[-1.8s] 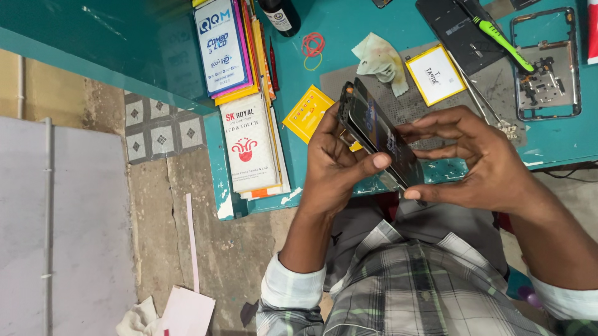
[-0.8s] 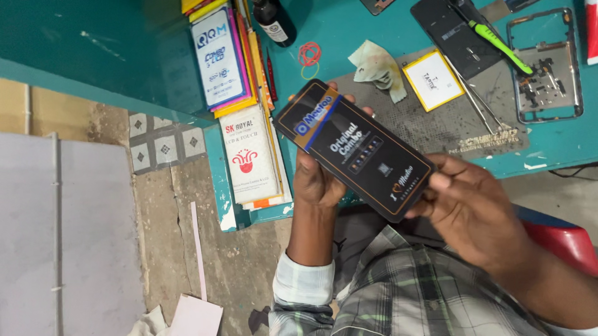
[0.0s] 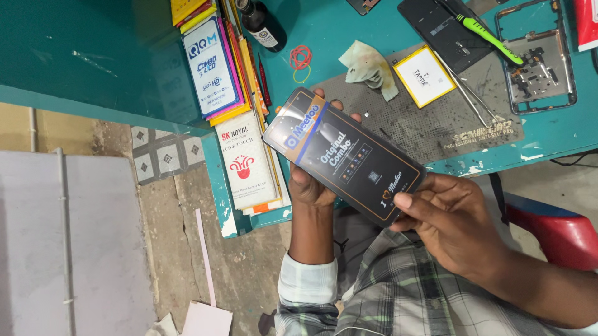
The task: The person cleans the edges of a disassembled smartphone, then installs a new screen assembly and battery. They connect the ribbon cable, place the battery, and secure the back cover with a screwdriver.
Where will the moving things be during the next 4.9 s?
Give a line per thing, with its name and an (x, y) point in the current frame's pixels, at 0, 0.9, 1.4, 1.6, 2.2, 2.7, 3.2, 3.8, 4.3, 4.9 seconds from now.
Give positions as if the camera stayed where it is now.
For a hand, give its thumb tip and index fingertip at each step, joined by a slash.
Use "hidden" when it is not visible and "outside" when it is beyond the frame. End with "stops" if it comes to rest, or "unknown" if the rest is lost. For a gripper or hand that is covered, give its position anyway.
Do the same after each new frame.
smartphone with new screen assembly: (344, 157) (372, 158) (363, 147) (355, 153) (337, 175) (343, 181) (351, 193) (341, 200) (321, 170) (324, 160)
stained pale green cloth: (368, 67) (368, 67) (368, 67) (368, 67) (349, 68) (366, 99) (343, 109) (396, 116) (432, 123) (402, 156)
yellow-edged phone battery: (424, 77) (424, 77) (424, 77) (424, 77) (391, 76) (403, 78) stops
left hand: (295, 176)/(319, 97) (344, 140)/(346, 137) (335, 123)/(342, 113) (335, 134)/(329, 119) (327, 157)/(326, 142) (342, 164)/(341, 150) (353, 174)/(354, 168) (341, 185)/(340, 165) (303, 151)/(303, 138) (297, 140)/(294, 121)
right hand: (406, 197)/(398, 192) (412, 196)/(405, 184) (406, 193)/(401, 183) (397, 195)/(391, 185) (351, 75)/(366, 66) (342, 108)/(340, 92) (358, 141)/(327, 126) (402, 144)/(385, 126) (424, 139)/(409, 128) (409, 178)/(386, 166)

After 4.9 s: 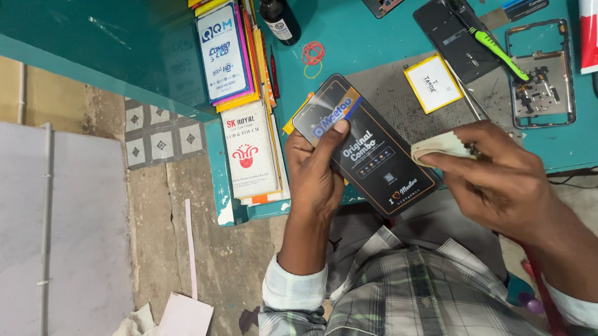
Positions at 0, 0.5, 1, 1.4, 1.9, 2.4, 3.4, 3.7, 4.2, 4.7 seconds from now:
smartphone with new screen assembly: (366, 147) (374, 157) (379, 158) (353, 122) (349, 103) (244, 132) (378, 127) (391, 124) (399, 135) (359, 161)
stained pale green cloth: (442, 148) (459, 128) (429, 122) (466, 164) (432, 150) (420, 115) (281, 49) stops
left hand: (342, 125)/(337, 106) (354, 138)/(348, 120) (362, 144)/(357, 124) (320, 109)/(311, 95) (306, 104)/(302, 97) (217, 149)/(205, 139) (364, 114)/(362, 96) (374, 101)/(372, 84) (388, 127)/(383, 110) (356, 160)/(350, 137)
right hand: (449, 169)/(430, 156) (464, 158)/(446, 136) (441, 154)/(412, 136) (468, 189)/(454, 173) (417, 164)/(415, 146) (417, 128)/(417, 108) (418, 175)/(424, 148) (425, 174)/(434, 154) (408, 179)/(409, 153) (416, 152)/(399, 140)

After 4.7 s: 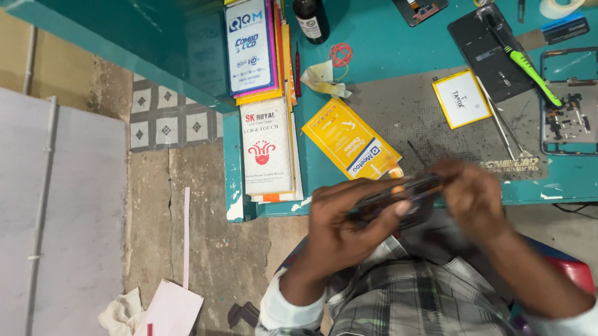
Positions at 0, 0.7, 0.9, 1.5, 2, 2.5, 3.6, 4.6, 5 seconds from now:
smartphone with new screen assembly: (397, 198) (364, 206) (371, 199) (402, 185) (401, 190) (359, 186) (355, 133) (404, 132) (428, 128)
stained pale green cloth: (323, 79) (403, 58) (434, 179) (443, 215) (443, 198) (423, 96) (341, 66) stops
yellow Meetoo screen envelope: (351, 142) (351, 142) (351, 142) (351, 142) (351, 142) (351, 142) (342, 154) (404, 136) (429, 130)
left hand: (405, 206)/(401, 182) (371, 217)/(375, 186) (377, 211)/(382, 183) (395, 204)/(401, 172) (399, 206)/(409, 173) (363, 197)/(364, 175) (292, 111)/(316, 98) (370, 111)/(334, 83) (398, 154)/(371, 98)
right hand: (451, 192)/(434, 177) (390, 56)/(409, 65) (444, 200)/(450, 201) (435, 238)/(430, 227) (434, 217)/(434, 193) (414, 108)/(422, 83) (384, 181)/(385, 171) (439, 180)/(455, 151) (472, 161)/(485, 131)

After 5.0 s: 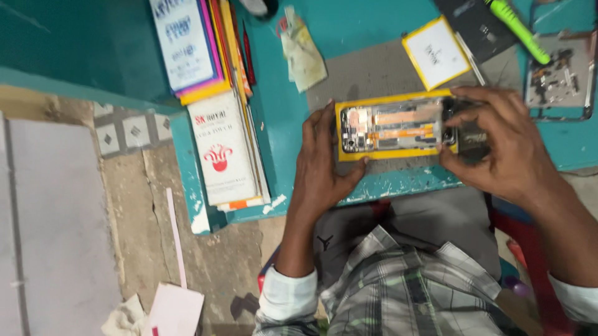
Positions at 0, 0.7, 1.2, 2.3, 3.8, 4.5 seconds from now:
smartphone with new screen assembly: (394, 126) (364, 115) (362, 112) (369, 116) (363, 114) (368, 121)
left hand: (365, 157)/(328, 101) (344, 145)/(318, 102) (341, 142)/(316, 101) (343, 145)/(320, 107) (340, 144)/(319, 107) (342, 149)/(321, 112)
right hand: (444, 156)/(455, 123) (363, 133)/(361, 120) (372, 128)/(370, 116) (387, 143)/(365, 125) (372, 140)/(358, 122) (370, 137)/(354, 126)

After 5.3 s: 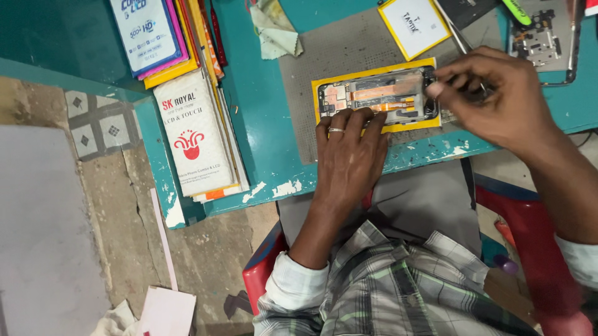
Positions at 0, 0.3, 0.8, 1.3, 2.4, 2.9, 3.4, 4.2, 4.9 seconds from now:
left hand: (388, 138)/(382, 114) (396, 113)/(383, 95) (404, 117)/(406, 99) (363, 144)/(349, 134) (380, 132)/(391, 95) (393, 141)/(399, 108) (392, 131)/(393, 94) (391, 123)/(410, 76) (426, 148)/(401, 118)
right hand: (432, 97)/(440, 78) (431, 99)/(442, 86) (438, 108)/(419, 94) (417, 125)/(417, 107) (423, 124)/(419, 105) (416, 125)/(415, 106) (423, 128)/(423, 121) (423, 131)/(433, 121) (377, 107)/(377, 94)

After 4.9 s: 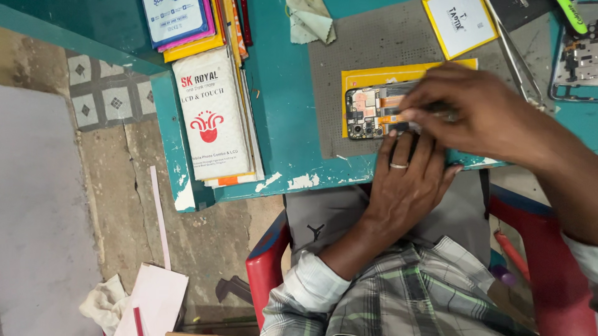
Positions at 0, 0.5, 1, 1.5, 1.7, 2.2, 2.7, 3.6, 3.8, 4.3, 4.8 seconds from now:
yellow-edged phone battery: (460, 22) (460, 22) (460, 22) (460, 22) (460, 22) (460, 22) (460, 22) (469, 7) (447, 78) (423, 103) (420, 105)
left hand: (459, 168)/(437, 134) (454, 177)/(430, 139) (447, 175)/(430, 144) (443, 181)/(427, 157) (435, 183)/(427, 166) (438, 182)/(429, 161) (462, 178)/(435, 130) (463, 177)/(444, 132) (462, 176)/(443, 129) (461, 177)/(441, 133) (461, 176)/(440, 134)
right hand: (415, 121)/(415, 106) (385, 135)/(377, 121) (382, 135)/(387, 127) (380, 144)/(387, 138) (387, 141)/(384, 135) (381, 142)/(384, 135) (489, 48)/(499, 35) (475, 18)/outside (466, 94)/(464, 81) (447, 123)/(440, 106) (457, 136)/(436, 108)

